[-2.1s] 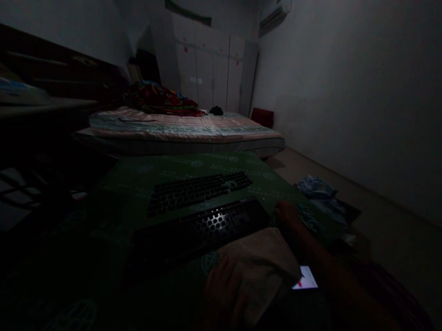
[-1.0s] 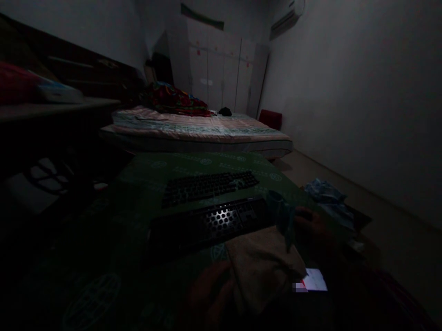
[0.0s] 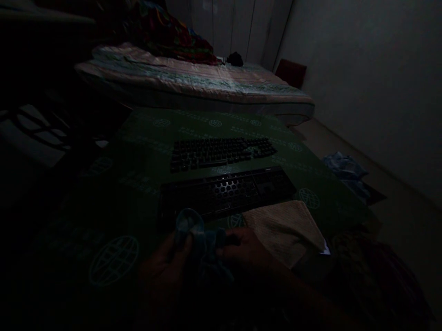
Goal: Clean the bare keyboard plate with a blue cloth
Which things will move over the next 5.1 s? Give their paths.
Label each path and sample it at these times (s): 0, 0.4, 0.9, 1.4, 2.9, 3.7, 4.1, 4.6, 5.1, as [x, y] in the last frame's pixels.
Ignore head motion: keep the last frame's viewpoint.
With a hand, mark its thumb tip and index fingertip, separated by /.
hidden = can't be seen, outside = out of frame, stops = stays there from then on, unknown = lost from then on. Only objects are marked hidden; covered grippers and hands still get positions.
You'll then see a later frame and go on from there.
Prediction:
blue checked cloth: [204, 246] [202, 264] [204, 264] [157, 288] [173, 282] [185, 271] [180, 283] [180, 287] [177, 307]
right hand: [213, 255]/[212, 249] [220, 266]/[215, 262] [220, 264]/[213, 260] [210, 285]/[203, 271] [178, 289]/[182, 259] [186, 261]/[188, 247] [185, 266]/[187, 259] [196, 264]/[202, 253] [185, 277]/[197, 265]

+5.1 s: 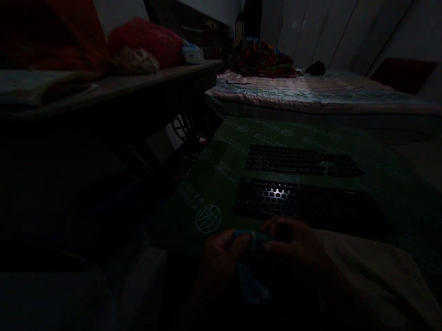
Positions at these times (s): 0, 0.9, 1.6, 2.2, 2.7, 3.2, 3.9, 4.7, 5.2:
blue checked cloth: [253, 263] [248, 234] [254, 258] [250, 259] [236, 257] [234, 291] [248, 289] [254, 274] [251, 277]
left hand: [252, 235]/[249, 249] [246, 217]/[244, 217] [248, 234]/[246, 231] [240, 249]/[240, 246] [206, 254]/[221, 247] unknown
right hand: [261, 245]/[268, 242] [276, 235]/[275, 225] [279, 267]/[282, 265] [276, 270]/[277, 273] [265, 264]/[264, 265] [265, 259]/[270, 254] [251, 281]/[254, 245] [256, 276]/[259, 236] [262, 273]/[261, 250]

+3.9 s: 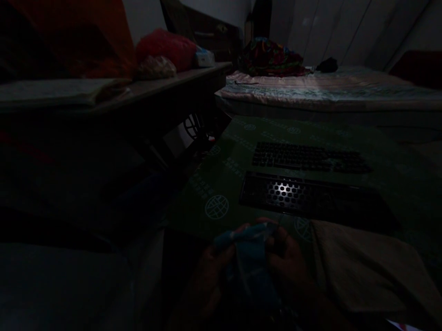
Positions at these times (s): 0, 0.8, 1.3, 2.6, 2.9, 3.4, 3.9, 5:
blue checked cloth: [250, 260] [256, 251] [253, 252] [257, 257] [254, 281] [272, 286] [264, 263] [263, 267]
left hand: [240, 244]/[242, 231] [241, 235]/[241, 231] [239, 241]/[241, 237] [242, 253]/[239, 259] [242, 255]/[241, 260] [249, 278]/[252, 283] [247, 268]/[249, 271] [246, 268]/[246, 262]
right hand: [253, 254]/[256, 227] [257, 252]/[261, 221] [263, 248]/[262, 231] [268, 240]/[268, 243] [266, 237]/[261, 246] [274, 241]/[258, 244] [268, 271]/[267, 241] [271, 264]/[277, 229]

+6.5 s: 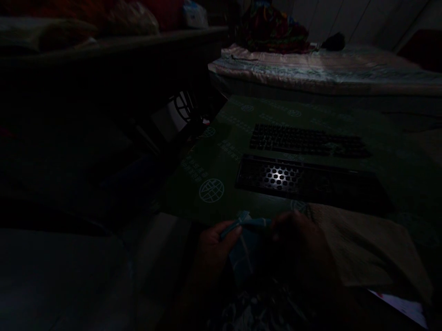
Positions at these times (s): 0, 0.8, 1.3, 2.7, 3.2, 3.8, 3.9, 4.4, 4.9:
blue checked cloth: [246, 246] [247, 247] [248, 242] [253, 240] [250, 239] [251, 245] [250, 245] [249, 255] [249, 257]
thin metal tool: hidden hidden hidden hidden hidden [294, 261] [294, 262] [281, 261] hidden
left hand: [242, 229]/[244, 228] [249, 226]/[249, 225] [248, 225]/[246, 221] [243, 227]/[249, 229] [245, 225]/[245, 223] [247, 235]/[248, 227] [247, 236]/[249, 227] [251, 236]/[250, 237] [254, 241]/[255, 233]
right hand: [289, 210]/[274, 225] [265, 226]/[263, 226] [266, 239]/[267, 243] [266, 238]/[261, 241] [264, 237]/[261, 239] [264, 246]/[257, 249] [264, 250]/[256, 252] [264, 255]/[256, 263] [266, 254]/[258, 259]

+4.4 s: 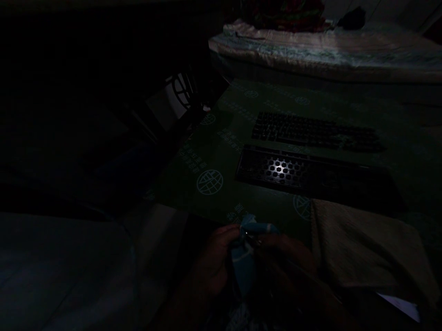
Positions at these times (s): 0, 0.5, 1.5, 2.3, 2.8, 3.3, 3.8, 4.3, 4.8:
blue checked cloth: [246, 252] [247, 254] [239, 263] [246, 228] [254, 236] [259, 225] [263, 214] [262, 218] [255, 214]
thin metal tool: [280, 260] hidden hidden [275, 272] [287, 258] [293, 250] [303, 235] [296, 236] [290, 234]
left hand: [249, 232]/[248, 234] [253, 237]/[253, 229] [249, 247]/[255, 240] [249, 223]/[250, 218] [254, 228]/[252, 218] [262, 225]/[260, 210] [272, 214]/[265, 204] [269, 208]/[262, 200] [256, 220]/[255, 209]
right hand: [263, 254]/[254, 260] [265, 252]/[255, 256] [257, 240]/[250, 215] [256, 234]/[246, 221] [261, 239]/[252, 219] [274, 234]/[262, 210] [278, 220]/[271, 196] [272, 214]/[263, 198] [269, 213]/[260, 198]

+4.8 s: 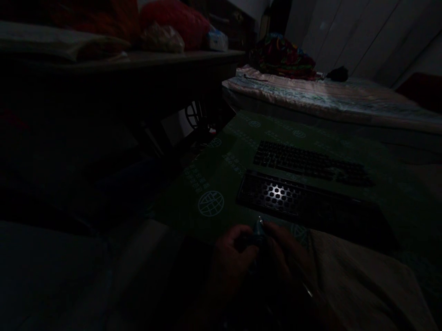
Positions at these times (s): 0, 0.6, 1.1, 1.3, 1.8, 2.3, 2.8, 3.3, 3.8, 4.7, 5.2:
blue checked cloth: [257, 241] [250, 244] [254, 232] [256, 232] [276, 233] [280, 220] [277, 187] [266, 175] [263, 176] [248, 172] [248, 172]
thin metal tool: [291, 266] [283, 257] [277, 269] [279, 271] [313, 252] [342, 231] hidden hidden hidden hidden hidden
left hand: [257, 247]/[257, 236] [245, 245]/[258, 234] [251, 241]/[253, 234] [255, 239]/[253, 238] [271, 240]/[268, 230] [280, 220]/[274, 215] [274, 187]/[268, 183] [263, 177]/[258, 172] [256, 173]/[254, 170] [244, 177]/[247, 181] [243, 177]/[247, 180]
right hand: [271, 241]/[262, 225] [263, 240]/[253, 227] [256, 251]/[249, 227] [254, 253]/[249, 228] [284, 239]/[279, 226] [287, 225]/[284, 220] [280, 190]/[278, 179] [268, 177]/[268, 173] [267, 177]/[266, 175] [254, 174]/[249, 174] [253, 173]/[250, 174]

